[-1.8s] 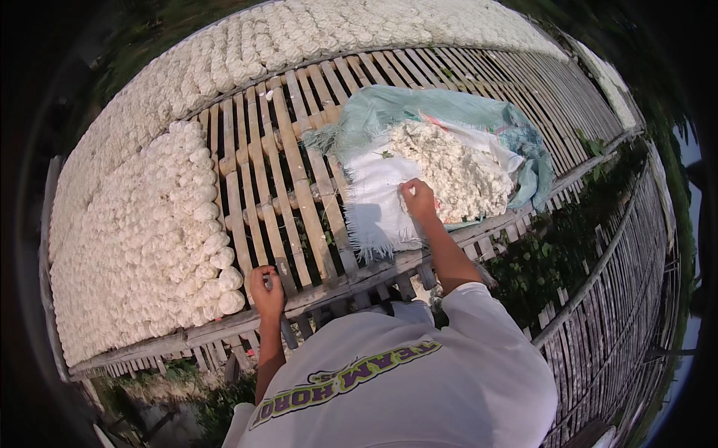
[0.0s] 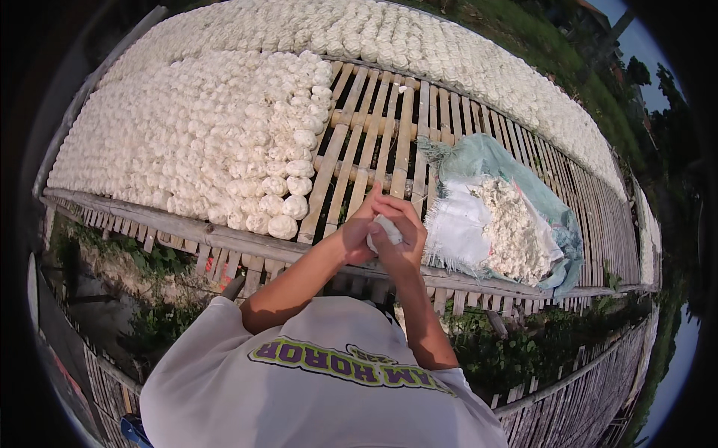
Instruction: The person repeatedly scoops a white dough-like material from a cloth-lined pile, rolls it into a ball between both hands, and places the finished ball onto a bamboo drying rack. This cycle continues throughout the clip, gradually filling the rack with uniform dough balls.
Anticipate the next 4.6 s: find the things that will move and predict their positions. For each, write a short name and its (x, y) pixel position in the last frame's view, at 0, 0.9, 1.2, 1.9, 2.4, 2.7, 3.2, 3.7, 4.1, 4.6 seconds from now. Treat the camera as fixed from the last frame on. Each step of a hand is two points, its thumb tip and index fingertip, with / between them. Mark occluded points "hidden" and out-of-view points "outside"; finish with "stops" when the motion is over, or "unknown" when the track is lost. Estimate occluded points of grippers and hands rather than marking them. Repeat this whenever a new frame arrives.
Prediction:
left hand: (373, 186)/(409, 209) (362, 189)/(398, 197) (364, 188)/(395, 199) (364, 186)/(394, 199) (359, 185)/(390, 194) (358, 186)/(381, 191) (366, 182)/(393, 196) (373, 181)/(402, 199) (368, 187)/(397, 198) (359, 184)/(393, 193)
right hand: (371, 221)/(376, 208) (379, 210)/(389, 199) (371, 221)/(383, 207) (379, 226)/(382, 213) (387, 218)/(390, 210) (382, 217)/(385, 208) (370, 227)/(385, 208) (381, 217)/(386, 203) (393, 215)/(386, 204) (404, 206)/(387, 198)

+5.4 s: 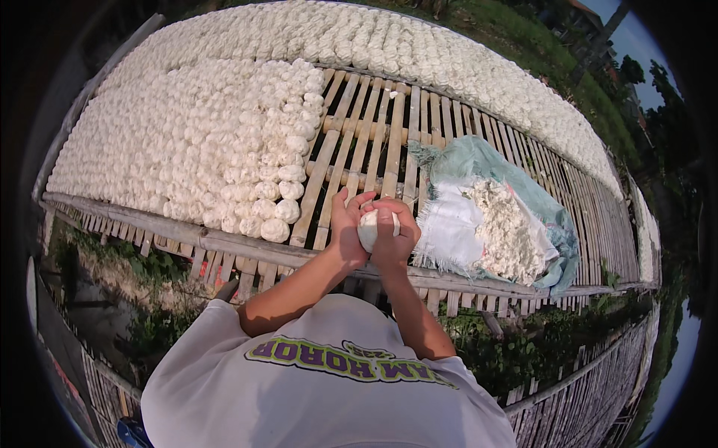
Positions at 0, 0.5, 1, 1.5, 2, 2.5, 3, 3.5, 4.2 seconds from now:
left hand: (349, 181)/(385, 192) (356, 179)/(393, 190) (357, 180)/(399, 195) (349, 187)/(385, 193) (348, 183)/(385, 193) (356, 183)/(386, 199) (353, 175)/(392, 197) (341, 184)/(383, 192) (356, 188)/(392, 203)
right hand: (376, 209)/(372, 199) (364, 225)/(364, 206) (367, 228)/(362, 210) (376, 212)/(372, 212) (377, 208)/(372, 204) (368, 214)/(369, 209) (365, 215)/(372, 203) (367, 214)/(366, 205) (373, 215)/(367, 203)

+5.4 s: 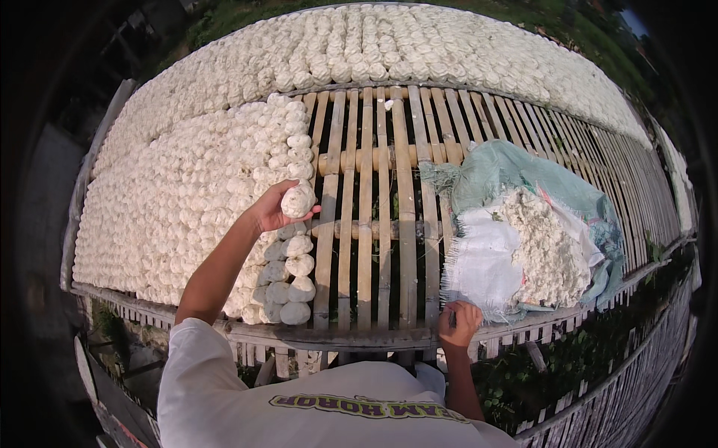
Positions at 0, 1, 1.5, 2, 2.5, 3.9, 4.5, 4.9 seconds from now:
white dough ball: (297, 202) (292, 103) (302, 97) stops
left hand: (296, 179)/(312, 194) (305, 104)/(303, 100) (315, 179)/(318, 172) (359, 316)/(363, 308) (352, 311)/(350, 303) (349, 309)/(343, 300) stops
right hand: (446, 311)/(449, 307) (450, 309)/(452, 304) (439, 322)/(443, 316) (532, 233)/(552, 222) (526, 212)/(535, 203) (505, 184)/(507, 183) (497, 193)/(504, 189) (490, 212)/(487, 197)

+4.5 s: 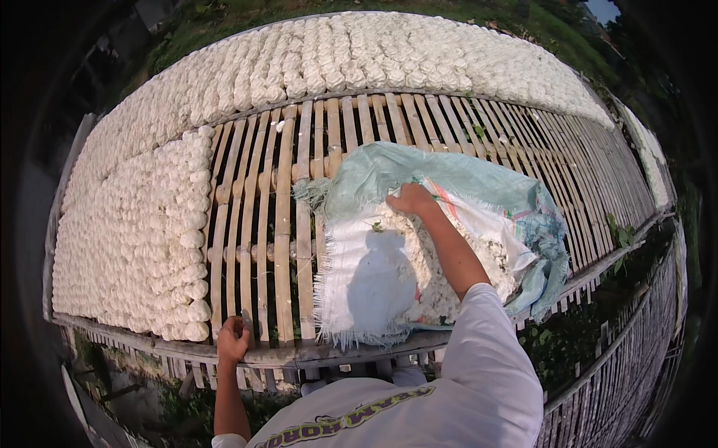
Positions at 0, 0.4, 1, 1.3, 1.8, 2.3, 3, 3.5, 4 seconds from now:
left hand: (246, 329)/(241, 321) (245, 328)/(241, 320) (246, 327)/(242, 318) (246, 326)/(242, 320) (246, 324)/(242, 320) (245, 324)/(243, 320) (248, 324)/(244, 320) (312, 314)/(310, 307) (315, 308)/(322, 301)
right hand: (388, 200)/(403, 194) (387, 221)/(385, 205) (409, 256)/(415, 237) (415, 208)/(420, 192) (422, 209)/(425, 193) (432, 189)/(429, 187) (402, 280)/(407, 257) (385, 275)/(385, 273) (384, 262)/(384, 257)

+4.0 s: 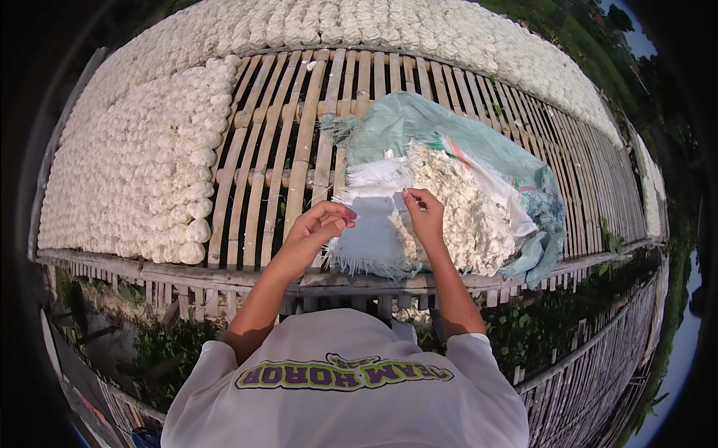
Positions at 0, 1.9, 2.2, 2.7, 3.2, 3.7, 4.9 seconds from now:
left hand: (342, 219)/(349, 215) outside outside (357, 269)/(385, 267) (326, 252)/(328, 247) (323, 249)/(327, 245) (356, 206)/(373, 208)
right hand: (401, 199)/(401, 195) (412, 239)/(424, 222) (399, 240)/(408, 220) (406, 217)/(419, 204) (403, 219)/(410, 202) (395, 218)/(400, 206) (410, 213)/(409, 201)

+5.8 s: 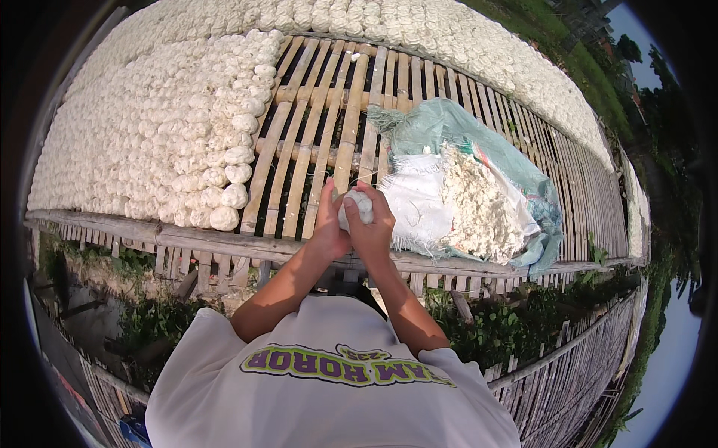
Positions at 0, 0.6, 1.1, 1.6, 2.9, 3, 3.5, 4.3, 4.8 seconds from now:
white dough ball: (356, 209) (319, 216) (299, 215) (286, 208) (287, 226) (291, 219) (282, 233) (273, 225) (293, 222)
left hand: (330, 181)/(363, 187) (300, 171)/(340, 187) (287, 172)/(331, 184) (272, 172)/(311, 177) (278, 177)/(318, 189) (272, 178)/(314, 186) (274, 186)/(317, 196) (280, 176)/(321, 187) (277, 191)/(314, 198)
right hand: (344, 204)/(355, 185) (301, 207)/(307, 188) (290, 203)/(294, 195) (275, 209)/(280, 191) (266, 224)/(274, 202) (265, 222)/(276, 198) (269, 225)/(270, 216) (259, 234)/(263, 210) (270, 223)/(274, 206)

